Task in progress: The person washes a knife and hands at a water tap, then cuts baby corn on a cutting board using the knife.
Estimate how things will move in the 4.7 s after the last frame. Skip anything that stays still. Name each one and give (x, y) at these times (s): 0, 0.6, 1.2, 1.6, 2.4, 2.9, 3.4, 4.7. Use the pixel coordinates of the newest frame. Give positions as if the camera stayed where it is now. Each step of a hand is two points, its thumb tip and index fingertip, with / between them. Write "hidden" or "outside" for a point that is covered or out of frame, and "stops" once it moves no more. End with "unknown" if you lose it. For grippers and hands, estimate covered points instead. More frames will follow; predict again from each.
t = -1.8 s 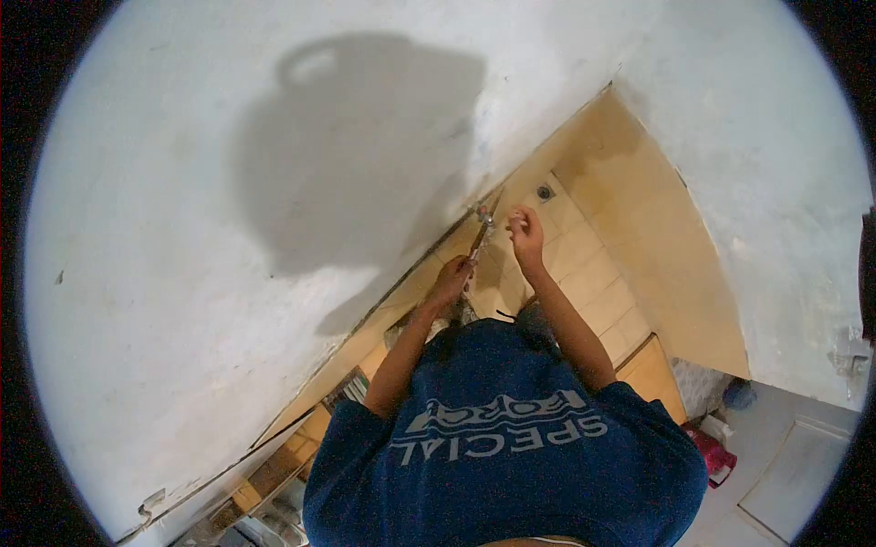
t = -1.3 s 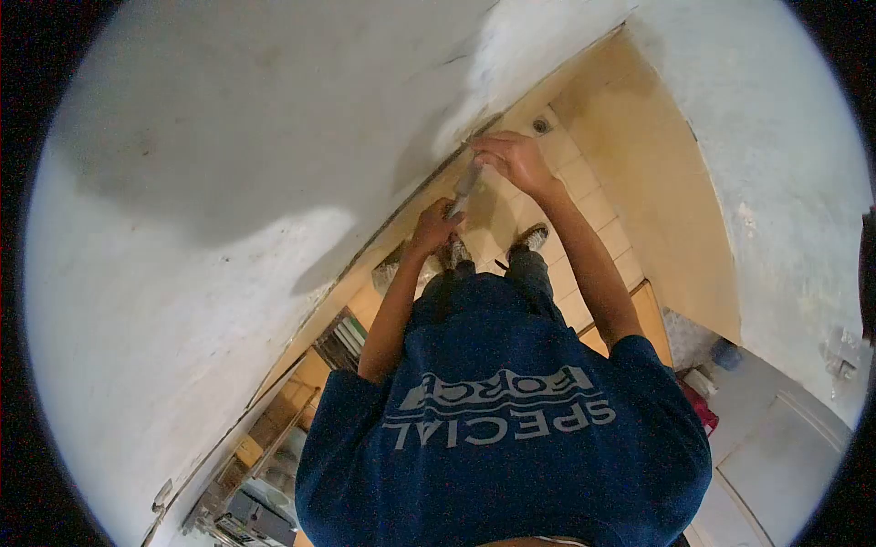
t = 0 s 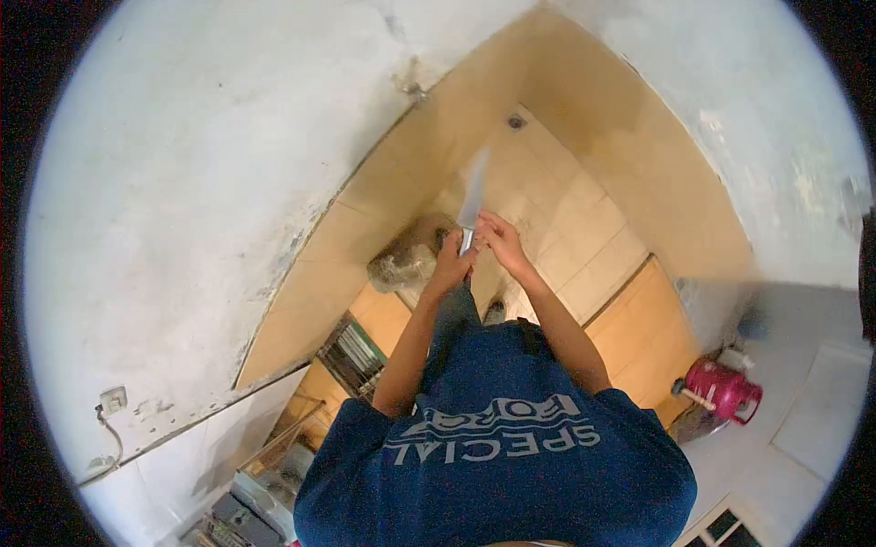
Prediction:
steel kitchen knife: (471, 205) (497, 298) (542, 497) (479, 508) outside outside outside outside
left hand: (477, 248)/(472, 238) (489, 354)/(491, 328) (456, 483)/(462, 473) (495, 542)/(509, 543) outside outside outside outside
right hand: (483, 218)/(479, 219) (491, 323)/(484, 318) (522, 511)/(523, 511) (478, 523)/(485, 510) outside outside outside outside

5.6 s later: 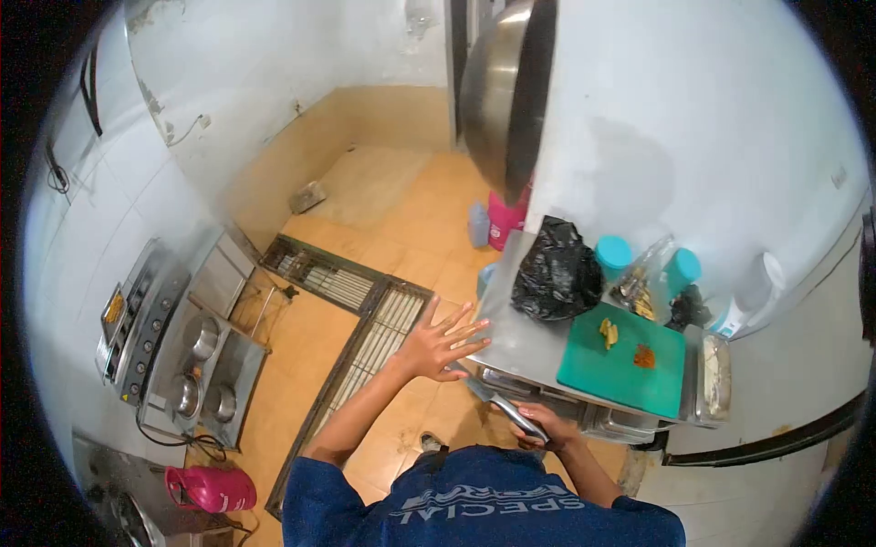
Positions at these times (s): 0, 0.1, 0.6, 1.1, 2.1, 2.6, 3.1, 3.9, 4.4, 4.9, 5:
steel kitchen knife: (486, 394) (509, 396) (600, 386) (638, 380) (621, 387) (639, 391) (643, 379) (654, 381) (650, 375) (662, 391) (665, 387)
left hand: (469, 376)/(489, 341) (498, 383)/(519, 347) (621, 407)/(631, 367) (640, 346)/(640, 308) (589, 348)/(588, 348) (607, 355)/(604, 353) (609, 358)/(605, 368) (605, 350)/(603, 344) (611, 347)/(610, 318) (606, 351)/(609, 316) (603, 350)/(607, 315)
right hand: (521, 407)/(495, 404) (540, 408)/(513, 406) (608, 402)/(597, 384) (656, 418)/(656, 392) (628, 399)/(629, 403) (653, 402)/(652, 405) (653, 393)/(660, 400) stops

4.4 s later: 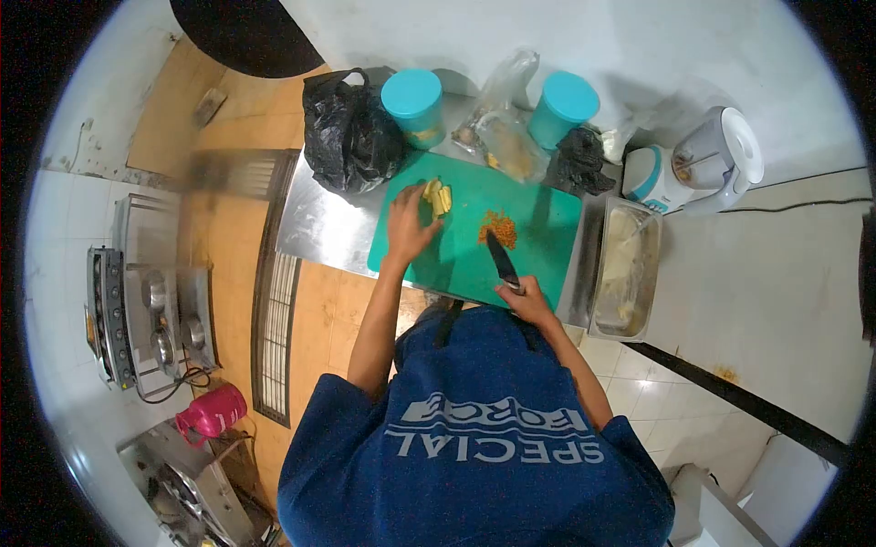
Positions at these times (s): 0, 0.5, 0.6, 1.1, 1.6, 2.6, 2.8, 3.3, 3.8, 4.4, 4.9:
steel kitchen knife: (502, 261) (515, 289) (521, 284) (499, 292) (478, 265) (501, 257) (517, 258) (510, 255) (499, 258) (517, 247) (526, 242)
baby corn piece: (437, 204) (437, 204) (437, 204) (437, 204) (437, 204) (436, 203) (436, 203) (433, 208) (434, 206) (448, 227) (445, 230)
left hand: (437, 221)/(425, 184) (438, 224)/(437, 177) (437, 222)/(437, 175) (435, 218)/(436, 179) (441, 242)/(440, 220) (442, 208)/(426, 207) (444, 208)/(428, 207) (443, 212)/(429, 210) (443, 212)/(430, 211) (447, 234)/(437, 229) (446, 240)/(440, 225)
right hand: (494, 289)/(511, 298) (495, 291)/(512, 296) (496, 292)/(514, 301) (492, 299)/(508, 307) (491, 296)/(506, 305) (500, 292)/(517, 303) (503, 292)/(518, 304) (502, 289)/(520, 303) (499, 292)/(517, 304) (507, 283)/(518, 298) (512, 275)/(520, 291)

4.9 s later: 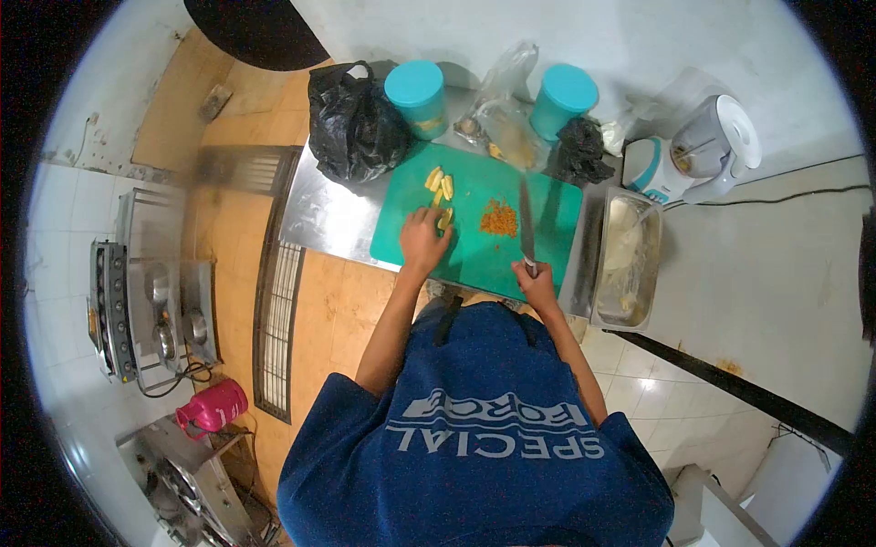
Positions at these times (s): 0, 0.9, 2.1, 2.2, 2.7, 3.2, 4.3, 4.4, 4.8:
steel kitchen knife: (527, 230) (510, 233) (491, 246) (496, 246) (490, 254) (490, 262) (490, 258) (488, 254) (493, 263)
baby corn piece: (446, 217) (448, 214) (446, 213) (448, 214) (457, 226) stops
left hand: (448, 228)/(441, 213) (439, 222)/(436, 212) (443, 226)/(446, 212) (446, 224)/(451, 209) (455, 234)/(458, 225) stops
right hand: (513, 262)/(521, 278) (508, 271)/(519, 287) (506, 282)/(509, 264) (508, 280)/(511, 253) (508, 296)/(503, 264) (510, 303)/(502, 269) (511, 294)/(500, 264) (509, 292)/(499, 261) (511, 298)/(504, 267)

